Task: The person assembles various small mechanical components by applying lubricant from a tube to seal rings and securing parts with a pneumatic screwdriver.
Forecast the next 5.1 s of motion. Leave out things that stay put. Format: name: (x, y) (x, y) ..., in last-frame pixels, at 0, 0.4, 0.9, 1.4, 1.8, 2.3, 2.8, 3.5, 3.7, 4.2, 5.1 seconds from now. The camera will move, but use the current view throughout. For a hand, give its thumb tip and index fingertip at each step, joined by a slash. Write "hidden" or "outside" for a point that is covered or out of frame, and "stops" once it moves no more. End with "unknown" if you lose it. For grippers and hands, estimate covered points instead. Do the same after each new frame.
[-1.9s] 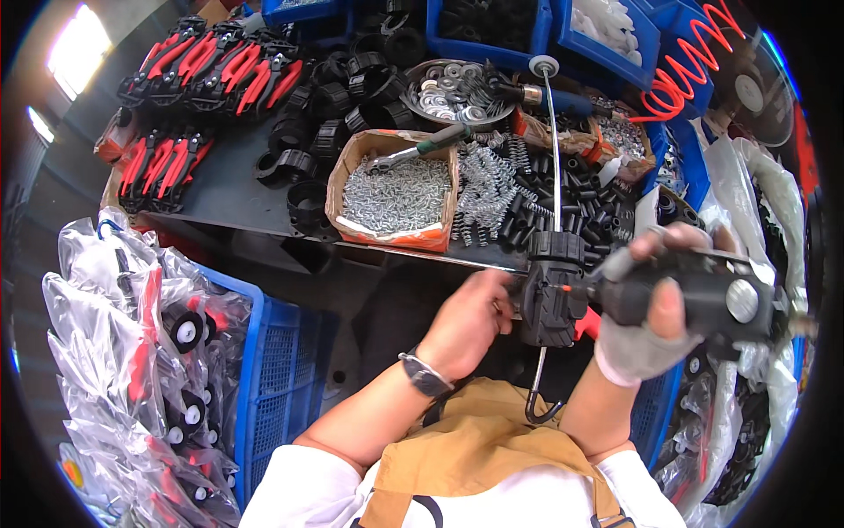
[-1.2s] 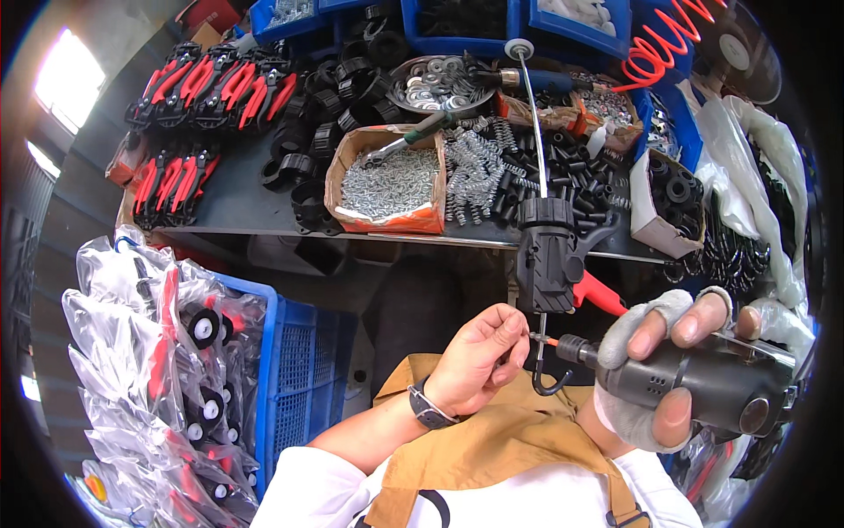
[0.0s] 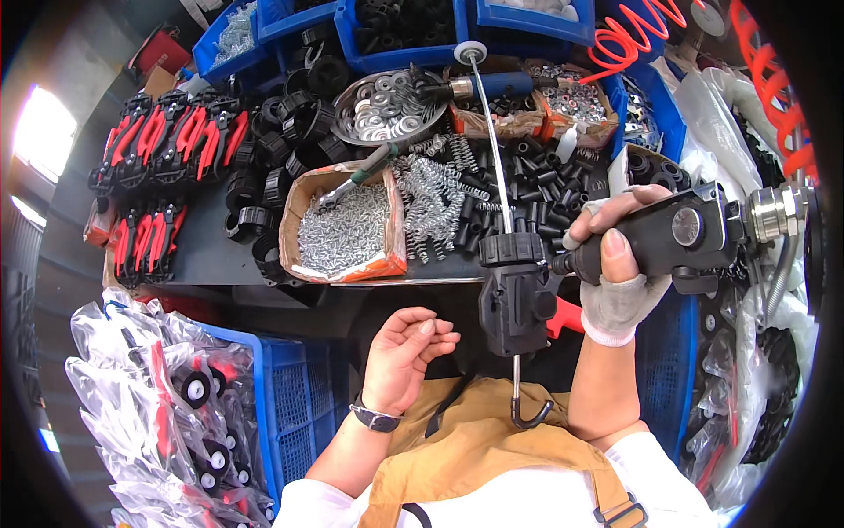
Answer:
black pneumatic screwdriver: (666, 238) (687, 369) (667, 468) (655, 475) (658, 426) (645, 391) (632, 406) (707, 304) (713, 305) (729, 309) (729, 309)
black and red caulking gun handle with plunger rod: (516, 296) (516, 296) (516, 296) (516, 296) (518, 281) (521, 282) (519, 278) (546, 312) (610, 321) (663, 402) (594, 432)
left hand: (422, 320)/(427, 314) (473, 357)/(485, 339) (489, 362)/(500, 368) (480, 402)/(514, 343) (501, 291)/(480, 317) (509, 287)/(491, 320) (507, 285)/(496, 314) (562, 346)/(491, 242) (608, 381)/(570, 269) (644, 445)/(695, 354) (568, 442)/(618, 460)
right hand: (606, 245)/(642, 174) (697, 387)/(749, 264) (652, 502)/(747, 365) (616, 518)/(726, 387) (600, 424)/(683, 298) (610, 386)/(667, 267) (586, 391)/(640, 287) (683, 298)/(708, 302) (683, 329)/(696, 320) outside outside

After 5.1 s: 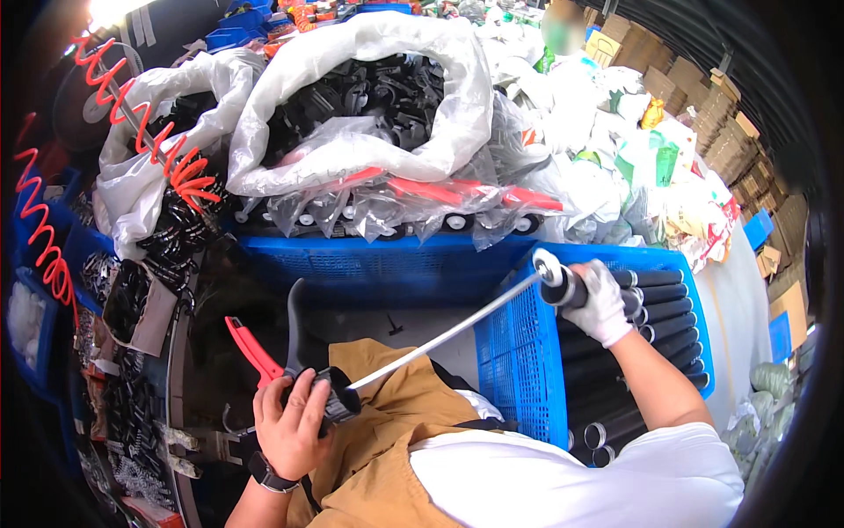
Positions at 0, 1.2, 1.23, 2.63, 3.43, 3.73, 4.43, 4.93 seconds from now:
black and red caulking gun handle with plunger rod: (310, 393) (113, 421) (109, 445) hidden hidden hidden hidden (166, 437)
long black barrel tube: (570, 288) (208, 419) (217, 425) (191, 443) (223, 476) (224, 478) (177, 489) hidden
left hand: (317, 423)/(321, 382) (134, 441)/(148, 396) (122, 456)/(137, 412) unknown
right hand: (570, 312)/(575, 273) (263, 430)/(208, 378) (267, 437)/(208, 394) (265, 374)/(237, 348) (319, 407)/(319, 409) (316, 403)/(318, 402) (237, 386)/(245, 414) (248, 439)/(221, 456)

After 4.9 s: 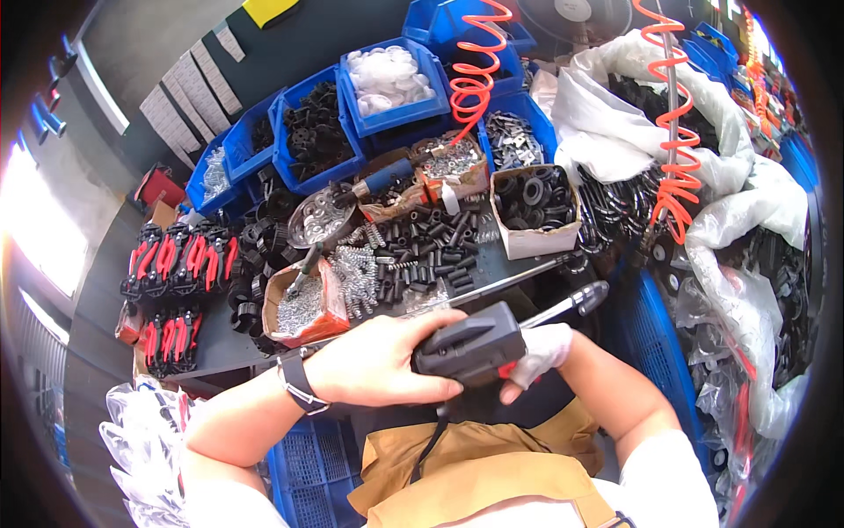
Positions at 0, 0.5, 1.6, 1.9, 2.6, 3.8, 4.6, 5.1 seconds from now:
black and red caulking gun handle with plunger rod: (472, 346) (467, 355) (506, 32) (732, 167) (763, 237) (654, 147) (377, 67) (62, 440)
long black barrel tube: hidden hidden (552, 189) (656, 275) (661, 354) (674, 365) (475, 289) (94, 485)
clear plastic bag: hidden hidden hidden hidden (536, 84) (648, 185) (423, 200) (90, 454)
left hand: (453, 397)/(454, 319) (450, 399)/(451, 331) (479, 36)/(501, 40) (555, 163)/(546, 153) (523, 77)/(517, 77) (603, 238)/(599, 220) (346, 313)/(389, 349) unknown
right hand: (500, 403)/(461, 375) (508, 404)/(494, 393) (543, 314)/(580, 254) (570, 347)/(610, 309) (589, 404)/(623, 354) (652, 457)/(641, 397) (512, 302)/(474, 250) (292, 211)/(289, 195)

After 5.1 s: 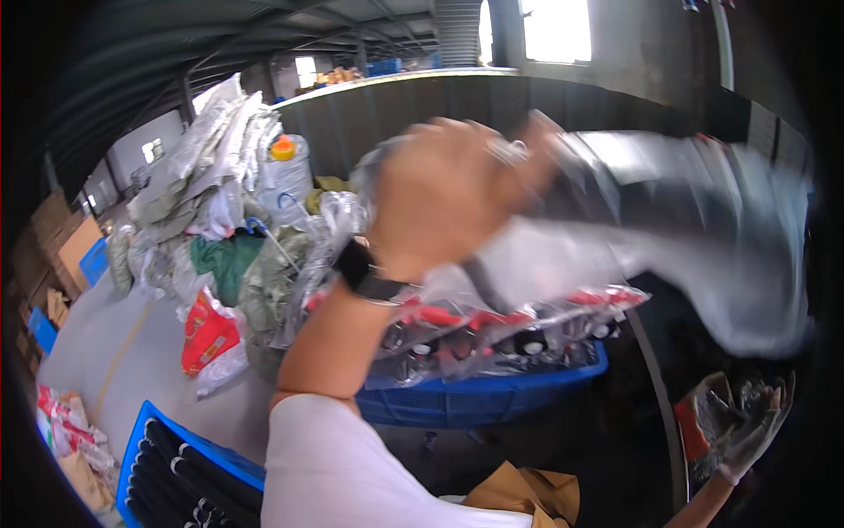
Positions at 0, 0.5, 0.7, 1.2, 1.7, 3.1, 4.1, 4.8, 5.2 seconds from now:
black and red caulking gun handle with plunger rod: (745, 231) (306, 294) (322, 305) (289, 300) hidden hidden hidden hidden hidden
long black barrel tube: (567, 182) (294, 243) (309, 250) hidden hidden hidden hidden hidden hidden
clear plastic bag: (646, 211) (309, 254) (322, 272) (302, 260) (302, 260) hidden hidden hidden hidden
black caulking gun handle with red trigger: hidden hidden hidden hidden hidden (713, 461) (695, 506) (700, 510) (698, 515)
left hand: (495, 184)/(545, 132) (296, 259)/(281, 238) (302, 271)/(289, 247) (277, 249)/(270, 233) (677, 227)/(674, 217) (704, 467)/(721, 450) (697, 503)/(707, 490) (716, 493)/(709, 504) (713, 487)/(707, 512)
right hand: (778, 397)/(782, 378) (674, 382)/(678, 375) (661, 386)/(662, 379) (587, 434)/(586, 419) (580, 492)/(581, 484) (720, 495)/(724, 490) unknown

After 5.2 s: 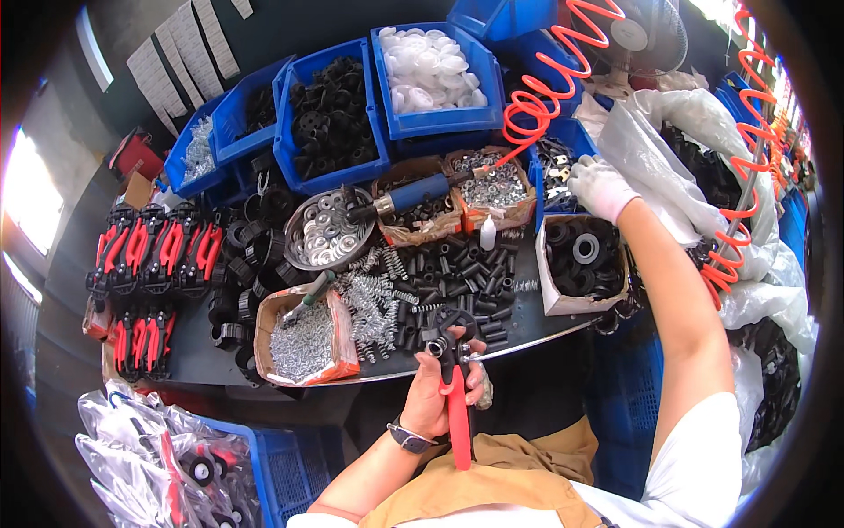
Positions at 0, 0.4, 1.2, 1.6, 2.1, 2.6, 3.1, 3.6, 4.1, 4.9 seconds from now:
black caulking gun handle with red trigger: (454, 363) (472, 376) (482, 417) (489, 451) (472, 418) (450, 425) (488, 375) (388, 359) (207, 321) (229, 338)
small metal release plate: hidden (533, 418) (490, 396) (502, 436) (461, 407) (435, 421) (485, 350) (415, 342) (237, 340) (264, 349)
steel rod with black hooked end: hidden hidden hidden hidden hidden (656, 309) (631, 402) (523, 376) (329, 393) (339, 412)
left hand: (412, 353)/(461, 331) (462, 357)/(477, 339) (488, 424)/(495, 376) (497, 447)/(509, 412) (458, 417)/(482, 381) (434, 435)/(453, 389) (487, 364)/(486, 325) (418, 362)/(383, 317) (229, 349)/(209, 307) (266, 365)/(241, 320)
right hand: (583, 192)/(577, 188) (529, 387)/(528, 363) (512, 412)/(526, 371) (518, 445)/(511, 423) (620, 347)/(634, 320) (650, 346)/(660, 335) (616, 488)/(610, 483) (620, 446)/(616, 428) (434, 449)/(416, 438) (418, 216)/(424, 208)

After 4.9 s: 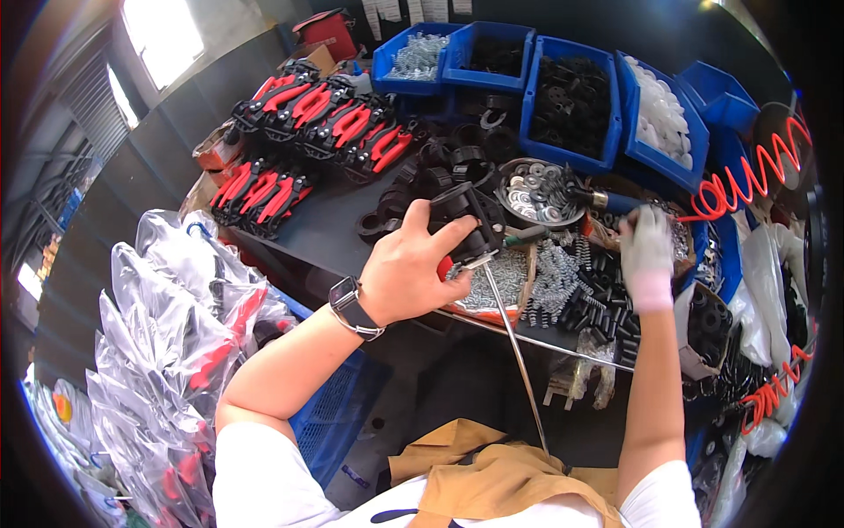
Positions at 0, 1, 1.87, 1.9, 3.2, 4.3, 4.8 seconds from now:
black caulking gun handle with red trigger: (462, 231) (532, 270) (739, 326) (729, 329) (577, 430) stops
small metal release plate: (475, 261) (543, 323) (729, 382) (718, 386) hidden hidden hidden
steel rod with black hooked end: (517, 354) (567, 417) (677, 458) (667, 461) hidden hidden hidden
black seal ring: hidden hidden (760, 270) (748, 274) hidden (597, 384) (597, 384)
left hand: (463, 277)/(472, 222) (476, 264)/(556, 255) (702, 362)/(734, 353) (697, 364)/(725, 353) (590, 319)/(596, 305) (449, 221)/(448, 214) (350, 235)/(341, 223)
right hand: (630, 226)/(637, 223) (657, 348)/(657, 335) (742, 344)/(776, 307) (740, 343)/(777, 298) (572, 419)/(609, 349) (597, 309)/(601, 296) (612, 376)/(621, 353)

